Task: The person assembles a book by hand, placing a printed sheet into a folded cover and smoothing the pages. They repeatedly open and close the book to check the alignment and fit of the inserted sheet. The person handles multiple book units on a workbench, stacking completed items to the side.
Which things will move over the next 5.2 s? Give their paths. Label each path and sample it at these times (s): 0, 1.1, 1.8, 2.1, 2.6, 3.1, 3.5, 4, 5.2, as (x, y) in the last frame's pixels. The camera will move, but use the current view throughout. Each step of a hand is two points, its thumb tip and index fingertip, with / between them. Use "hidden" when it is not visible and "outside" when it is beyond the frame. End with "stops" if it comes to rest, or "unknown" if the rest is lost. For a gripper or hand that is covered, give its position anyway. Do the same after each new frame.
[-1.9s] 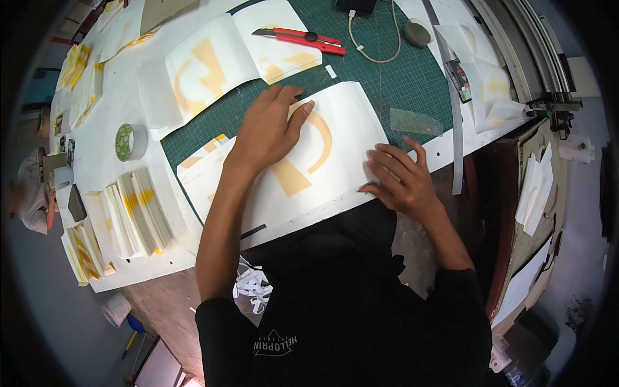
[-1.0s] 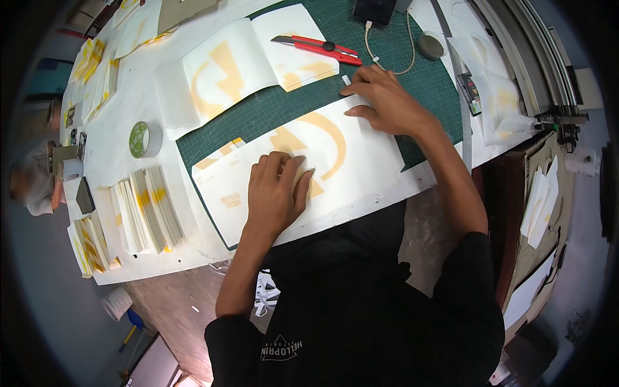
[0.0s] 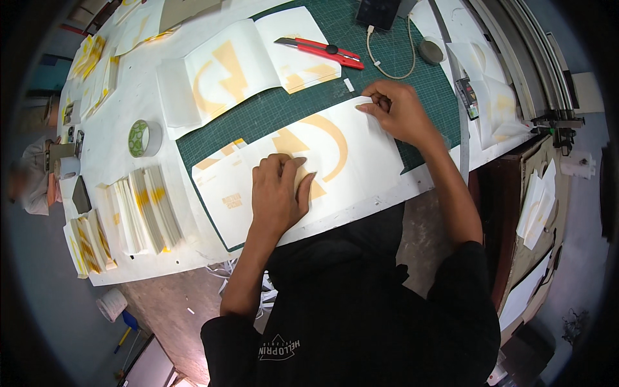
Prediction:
left hand: (307, 177)/(301, 161) (302, 181)/(312, 153) (300, 184)/(312, 152) (299, 181)/(307, 151) (300, 181)/(306, 151) (298, 181)/(301, 157) (298, 182)/(303, 158) (298, 182)/(304, 157) (313, 147)/(308, 141)
right hand: (361, 109)/(365, 96) (322, 195)/(326, 166) (328, 159)/(326, 135) (324, 158)/(324, 135) (321, 163)/(319, 139) (320, 163)/(320, 140) (320, 163)/(320, 139) (323, 161)/(323, 137) (324, 160)/(324, 135)

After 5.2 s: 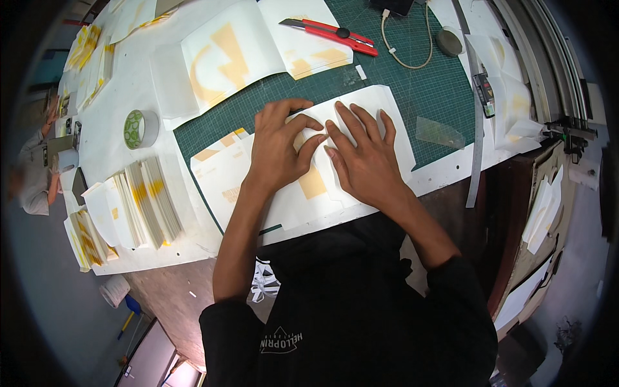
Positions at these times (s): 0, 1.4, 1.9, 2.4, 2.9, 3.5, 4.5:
folded translucent sheets with yellow logo: (331, 150) (335, 154) (344, 149) stops
left hand: (320, 137)/(315, 130) (292, 115)/(295, 92) (338, 147)/(350, 123) (331, 144)/(350, 124) unknown
right hand: (332, 152)/(332, 125) (349, 206)/(363, 175) (388, 176)/(403, 183) (388, 170)/(402, 173) (397, 163)/(405, 156) (402, 161)/(407, 164) (345, 204)/(359, 184)

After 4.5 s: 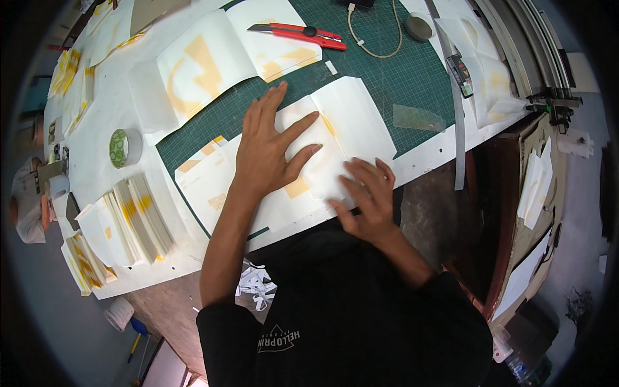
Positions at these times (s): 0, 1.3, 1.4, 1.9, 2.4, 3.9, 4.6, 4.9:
left hand: (314, 145)/(316, 113) (305, 148)/(315, 113) (306, 147)/(314, 110) (309, 143)/(313, 110) (306, 145)/(315, 120) (298, 136)/(292, 92) (296, 137)/(278, 89) (322, 154)/(325, 129)
right hand: (330, 200)/(342, 179) (388, 154)/(390, 145) (384, 158)/(388, 146) (328, 197)/(338, 176) (384, 148)/(393, 142) (312, 221)/(326, 199) (334, 192)/(358, 161) (371, 160)/(387, 149)

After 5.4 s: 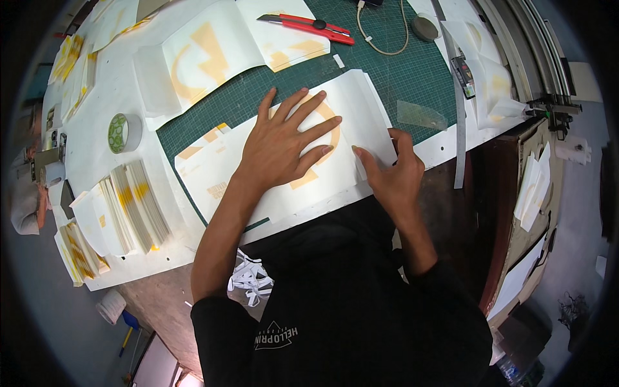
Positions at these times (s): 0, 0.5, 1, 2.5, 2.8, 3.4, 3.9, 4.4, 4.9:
folded translucent sheets with yellow logo: (326, 136) (328, 138) (328, 138) (324, 138) (324, 139) (318, 133) (315, 146) (316, 144) (320, 147)
left hand: (328, 145)/(337, 122) (307, 131)/(303, 99) (304, 129)/(313, 118) (294, 132)/(307, 123) (291, 134)/(305, 123) (291, 128)/(287, 91) (328, 173)/(325, 141) (336, 183)/(322, 142) (335, 185)/(323, 145)
right hand: (359, 151)/(384, 133) (356, 181)/(345, 161) (358, 189)/(345, 169) (356, 177)/(346, 160) (356, 178)/(346, 160) (357, 177)/(340, 158) (359, 172)/(340, 156) (357, 169)/(341, 140) (312, 91)/(310, 45)

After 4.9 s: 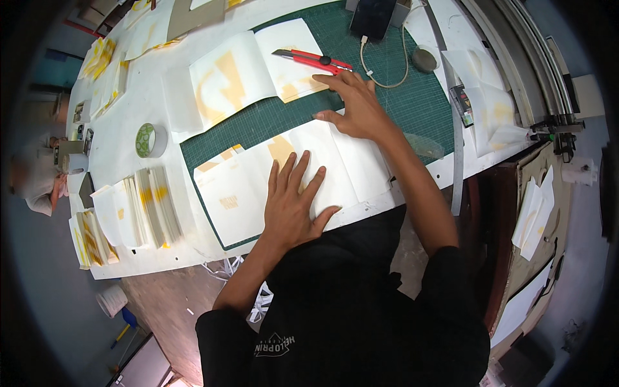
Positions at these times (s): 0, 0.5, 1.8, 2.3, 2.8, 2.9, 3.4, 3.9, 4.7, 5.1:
folded translucent sheets with yellow logo: (321, 172) (317, 173) (324, 168) (323, 168) (349, 213) hidden hidden hidden (560, 76) outside
left hand: (333, 207)/(323, 170) (329, 202)/(317, 163) (343, 199)/(346, 164) (326, 183)/(288, 130) (24, 203)/(42, 213) unknown
right hand: (317, 121)/(316, 79) (352, 219)/(356, 174) (371, 174)/(380, 164) (374, 177)/(377, 175) (555, 120)/(522, 113) unknown

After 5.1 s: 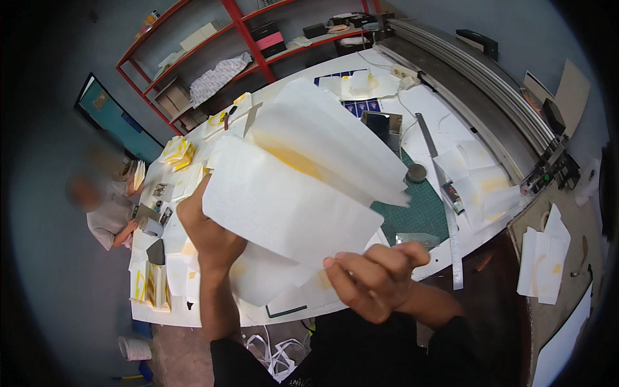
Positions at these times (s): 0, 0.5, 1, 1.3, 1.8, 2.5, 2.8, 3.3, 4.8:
folded translucent sheets with yellow logo: (303, 184) (282, 212) (283, 219) (291, 214) (280, 215) (288, 214) (295, 214) (285, 219) (326, 272)
left hand: (246, 194)/(230, 180) (236, 211)/(222, 201) (236, 210)/(223, 201) (240, 207)/(227, 199) (238, 218)/(226, 211) (245, 219)/(235, 216) (238, 218)/(234, 222) (240, 226)/(232, 234) (297, 286)/(290, 273)
right hand: (339, 267)/(332, 266) (294, 295)/(294, 293) (296, 308)/(294, 303) (296, 313)/(290, 305) (297, 308)/(293, 302) (315, 293)/(310, 286) (340, 271)/(330, 260) (324, 286)/(322, 286) (366, 255)/(366, 248)

